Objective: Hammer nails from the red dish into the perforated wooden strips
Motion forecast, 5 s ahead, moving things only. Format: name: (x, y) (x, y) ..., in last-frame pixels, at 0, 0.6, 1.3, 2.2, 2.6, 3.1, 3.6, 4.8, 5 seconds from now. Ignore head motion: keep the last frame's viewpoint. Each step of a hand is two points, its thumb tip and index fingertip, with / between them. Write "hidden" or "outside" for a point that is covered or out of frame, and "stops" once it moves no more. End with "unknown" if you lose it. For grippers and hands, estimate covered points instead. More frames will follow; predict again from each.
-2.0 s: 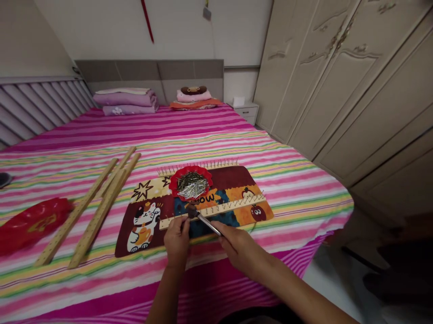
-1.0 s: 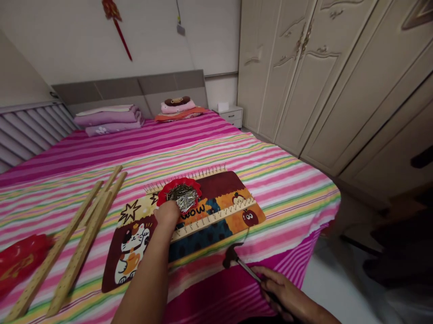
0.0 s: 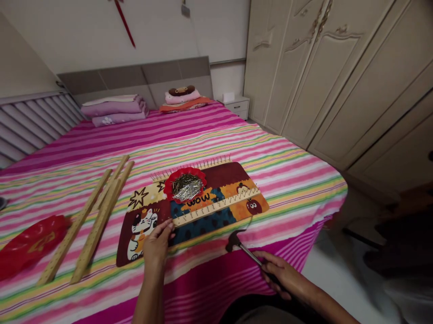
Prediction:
claw hammer: (253, 257) (247, 260) (197, 231) (253, 257) (253, 258) (252, 259) (253, 258) (238, 256) (254, 257)
left hand: (172, 222)/(170, 220) (175, 221)/(175, 220) (177, 224)/(179, 224) (189, 193)/(189, 196) (185, 189)/(185, 191) (164, 220)/(161, 220) (169, 223)/(168, 224) (167, 227)/(169, 224) (175, 210)/(176, 208)
right hand: (262, 264)/(250, 253) (256, 268)/(244, 254) (206, 241)/(191, 229) (263, 265)/(249, 255) (262, 265)/(249, 255) (263, 267)/(251, 255) (263, 266)/(252, 255) (250, 265)/(233, 251) (262, 263)/(251, 253)

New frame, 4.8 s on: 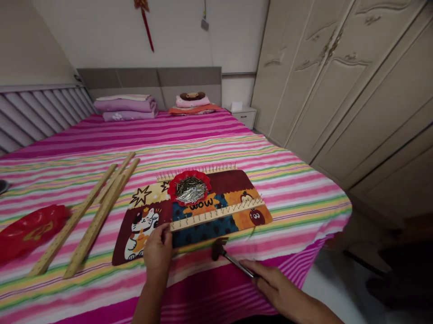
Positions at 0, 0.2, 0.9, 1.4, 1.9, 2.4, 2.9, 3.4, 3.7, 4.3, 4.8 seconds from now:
claw hammer: (240, 266) (255, 270) (255, 269) (255, 270) (255, 270) (256, 271) (220, 258) (183, 238) (222, 265) (251, 269) (251, 268)
left hand: (169, 228)/(171, 225) (179, 211)/(179, 210) (189, 188)/(185, 188) (159, 226)/(155, 226) (163, 227)/(161, 228) (165, 229)/(165, 229) (166, 231)/(167, 231) (165, 232)/(167, 232) (166, 232)/(166, 231) (191, 197)/(192, 200) (189, 192)/(189, 194)
right hand: (252, 277)/(235, 260) (263, 277)/(251, 265) (263, 276)/(251, 264) (263, 278)/(253, 263) (262, 278)/(252, 263) (261, 278)/(252, 263) (229, 270)/(216, 252) (192, 248)/(176, 234) (234, 272)/(215, 257) (261, 275)/(247, 264) (260, 276)/(246, 265)

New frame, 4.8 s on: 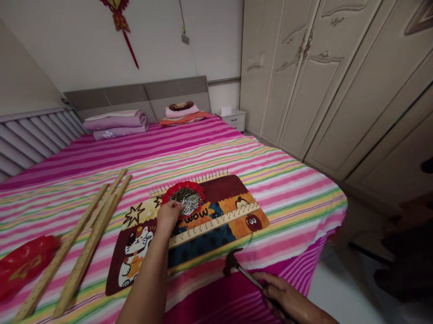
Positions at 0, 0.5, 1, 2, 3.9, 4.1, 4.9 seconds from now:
claw hammer: (252, 279) (250, 284) (252, 284) (163, 272) (276, 195) stops
wooden strip studded with nails: (208, 225) (208, 225) (208, 225) (208, 225) (211, 228) (210, 228) (206, 241)
left hand: (182, 206)/(182, 208) (146, 245)/(143, 246) (152, 250)/(150, 250) (153, 255)/(154, 253) unknown
right hand: (263, 287)/(248, 276) (262, 289)/(250, 276) (262, 289)/(251, 276) (185, 274)/(167, 267) (263, 201)/(260, 200) (265, 208)/(265, 203) unknown

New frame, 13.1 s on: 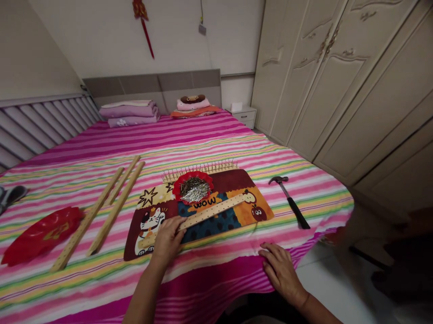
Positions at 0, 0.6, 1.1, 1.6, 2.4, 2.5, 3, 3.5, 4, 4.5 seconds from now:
perforated wooden strip: (196, 219) (193, 221) (193, 221) (190, 223) (196, 228) (196, 228) (196, 228) (198, 228) (196, 229) (212, 222)
red dish of nails: (194, 188) (194, 188) (194, 188) (194, 188) (193, 188) (193, 191) (194, 201) stops
left hand: (183, 229)/(186, 221) (193, 197)/(194, 196) (197, 194)/(196, 194) (208, 218)/(211, 211) (190, 202)/(191, 201) (188, 206)/(189, 204) (186, 216)/(184, 221) (173, 237)/(170, 231) (173, 238)/(169, 232) unknown
right hand: (265, 262)/(258, 254) (265, 261)/(258, 253) (268, 261)/(259, 254) (267, 260)/(258, 253) (267, 261)/(259, 253) (268, 261)/(260, 253) (267, 260)/(260, 254) (250, 219)/(245, 212) (284, 209)/(280, 203) (284, 197)/(283, 195)

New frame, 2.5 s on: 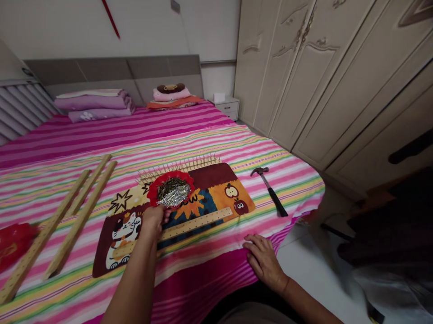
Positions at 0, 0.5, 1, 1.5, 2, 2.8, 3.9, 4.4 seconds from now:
perforated wooden strip: (176, 230) (176, 230) (177, 231) (175, 232) (190, 225) (228, 207) stops
red dish of nails: (172, 191) (174, 201) stops
left hand: (167, 207)/(167, 206) (164, 220)/(162, 225) (151, 243)/(148, 236) (151, 244)/(148, 238) unknown
right hand: (250, 253)/(242, 247) (250, 253)/(242, 247) (231, 214)/(227, 208) (264, 201)/(261, 195) (265, 188)/(264, 187) (269, 191)/(266, 192) stops

